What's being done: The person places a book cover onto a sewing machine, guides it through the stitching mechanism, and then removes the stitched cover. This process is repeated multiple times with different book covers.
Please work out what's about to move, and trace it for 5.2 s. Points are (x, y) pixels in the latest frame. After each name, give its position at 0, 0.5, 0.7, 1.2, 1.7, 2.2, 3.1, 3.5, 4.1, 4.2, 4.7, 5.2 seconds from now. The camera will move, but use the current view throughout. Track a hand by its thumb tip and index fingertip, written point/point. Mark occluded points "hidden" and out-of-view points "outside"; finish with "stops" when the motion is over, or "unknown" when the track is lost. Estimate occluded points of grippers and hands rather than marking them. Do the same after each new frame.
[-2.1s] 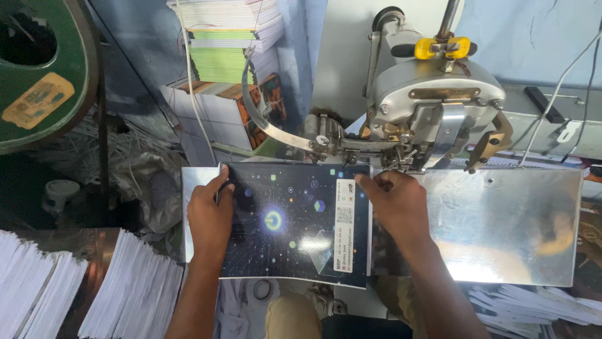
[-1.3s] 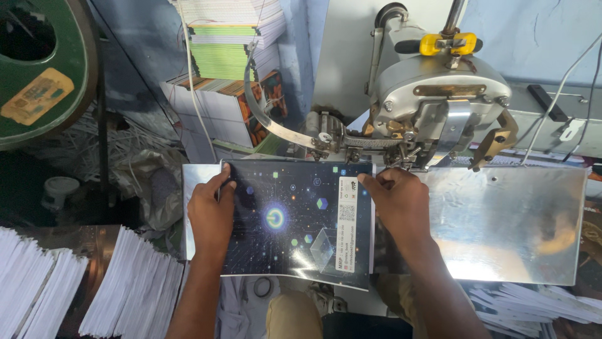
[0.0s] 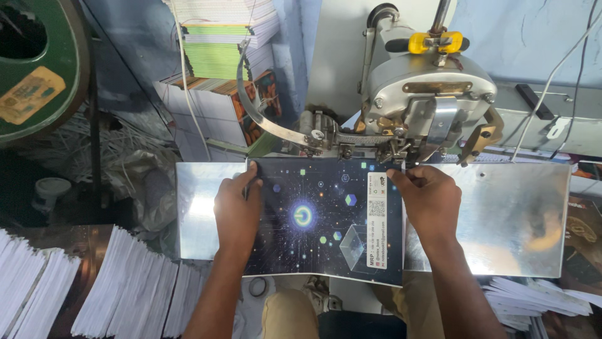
notebook with dark blue and white futuristic face cover: (325, 219) (338, 219) (339, 218) (348, 217) (352, 219) (353, 217) (368, 218) (383, 216) (399, 218) (402, 217) (407, 218) (408, 218)
left hand: (258, 183)/(252, 166) (271, 183)/(266, 165) (273, 182)/(268, 164) (282, 182)/(277, 163) (286, 184)/(281, 166) (287, 183)/(280, 163) (302, 184)/(296, 165) (318, 183)/(313, 165) (335, 183)/(331, 164) (336, 184)/(332, 164) (343, 184)/(339, 164) (344, 183)/(339, 164)
right hand: (392, 175)/(405, 180) (405, 176)/(422, 179) (409, 177)/(427, 181) (415, 180)/(430, 160) (422, 183)/(426, 159) (423, 182)/(426, 159) (437, 184)/(432, 156) (423, 184)/(436, 155) (442, 186)/(456, 156) (443, 185)/(460, 157) (449, 184)/(468, 165) (449, 185)/(468, 166)

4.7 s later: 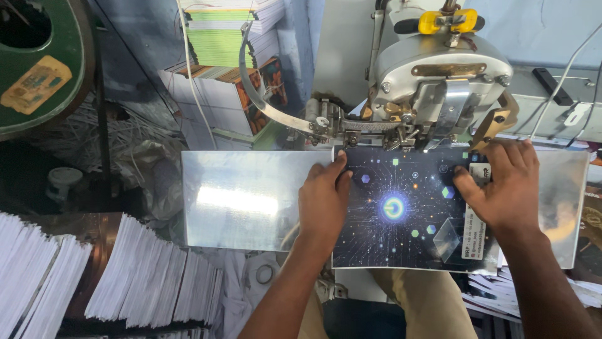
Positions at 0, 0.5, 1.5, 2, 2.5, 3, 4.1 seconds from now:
notebook with dark blue and white futuristic face cover: (414, 208) (414, 208) (448, 208) (465, 210) (474, 211) (477, 207) (491, 207)
left hand: (347, 174)/(343, 154) (349, 173)/(343, 153) (370, 182)/(373, 155) (386, 182)/(388, 161) (393, 183)/(395, 160) (395, 180)/(397, 157) (406, 192)/(408, 159)
right hand: (457, 173)/(478, 154) (458, 174)/(478, 155) (415, 172)/(440, 145) (429, 176)/(449, 144) (437, 176)/(461, 145) (438, 172)/(463, 141) (492, 192)/(495, 141)

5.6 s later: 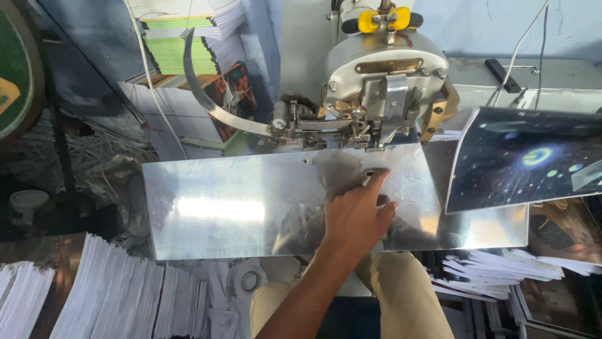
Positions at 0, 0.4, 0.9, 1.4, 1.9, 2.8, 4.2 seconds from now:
notebook with dark blue and white futuristic face cover: (529, 158) (562, 78) (533, 149) (524, 162) (518, 164) (527, 173) (581, 212)
left hand: (393, 206)/(386, 171) (405, 206)/(396, 170) (431, 205)/(418, 186) (451, 175)/(454, 181) (454, 174)/(461, 192) (457, 172)/(457, 194) (450, 181)/(458, 182)
right hand: (544, 157)/(541, 147) (562, 163)/(555, 151) (553, 176)/(540, 161) (507, 190)/(492, 167) (466, 206)/(470, 166) (566, 234)/(559, 209) (574, 245)/(569, 240)

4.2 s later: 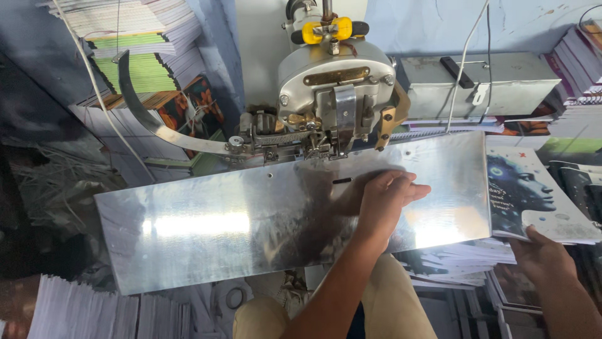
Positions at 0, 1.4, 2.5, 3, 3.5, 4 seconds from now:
notebook with dark blue and white futuristic face cover: (534, 193) (511, 211) (511, 211) (511, 211) hidden hidden
left hand: (405, 179)/(415, 178) (401, 185)/(403, 177) (324, 210)/(315, 188) (244, 221)/(246, 214) (144, 236)/(135, 217) outside
right hand: (531, 225)/(527, 221) (423, 174)/(435, 147) (376, 178)/(406, 141) (376, 176)/(407, 143) (378, 172)/(409, 144) (382, 174)/(409, 149)

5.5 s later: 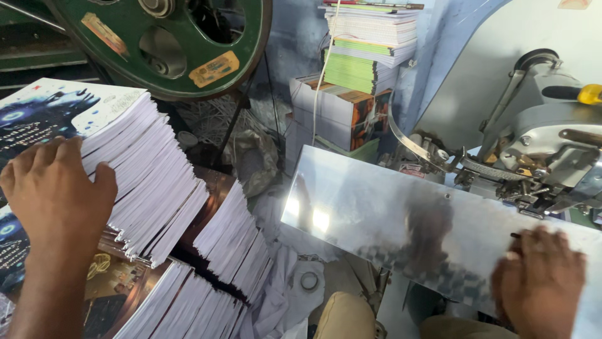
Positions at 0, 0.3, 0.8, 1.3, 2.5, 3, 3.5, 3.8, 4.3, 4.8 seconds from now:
notebook with dark blue and white futuristic face cover: (52, 115) (56, 118) (49, 128) (69, 141) (179, 149) (255, 176) (319, 191) (350, 200) (378, 210) (383, 210)
left hand: (94, 173)/(72, 154) (76, 176)/(59, 152) (70, 174)/(62, 157) (119, 182)/(127, 164) (256, 239)/(242, 206) (255, 157)/(250, 115) (309, 165)/(314, 129) (341, 174)/(344, 144) (365, 186)/(373, 160) (375, 181)/(382, 174)
right hand: (517, 256)/(529, 238) (464, 240)/(469, 215) (436, 227)/(444, 205) (315, 209)/(313, 197) (257, 175)/(248, 173) (317, 198)/(310, 192) (374, 214)/(365, 207) (400, 230)/(391, 220) (425, 246)/(418, 230) (429, 244)/(423, 233)

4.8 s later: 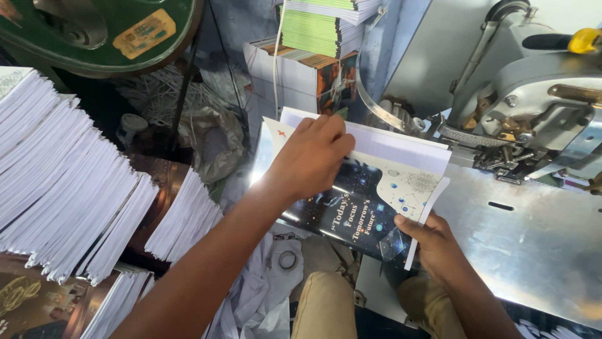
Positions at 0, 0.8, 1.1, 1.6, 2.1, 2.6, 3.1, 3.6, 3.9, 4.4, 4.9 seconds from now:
notebook with dark blue and white futuristic face cover: (350, 188) (344, 191) (341, 193) (335, 203) (307, 189) (264, 164) (249, 173) (283, 176) (302, 182) (309, 188) (320, 194)
left hand: (339, 157)/(346, 150) (269, 175)/(274, 170) (263, 198)/(269, 177) (265, 207)/(268, 188) (244, 207)/(246, 189) (197, 197)/(203, 176) (172, 167)/(182, 152) (211, 111)/(219, 118) (212, 112)/(225, 111) (244, 133)/(244, 124) (260, 134)/(260, 128)
right hand: (401, 219)/(394, 206) (400, 221)/(392, 206) (401, 222)/(392, 206) (395, 225)/(389, 212) (396, 266)/(389, 208) (362, 244)/(353, 234) (331, 211)/(316, 198) (360, 182)/(352, 174) (379, 166)/(371, 158) (381, 164)/(378, 167) (393, 171)/(406, 187)

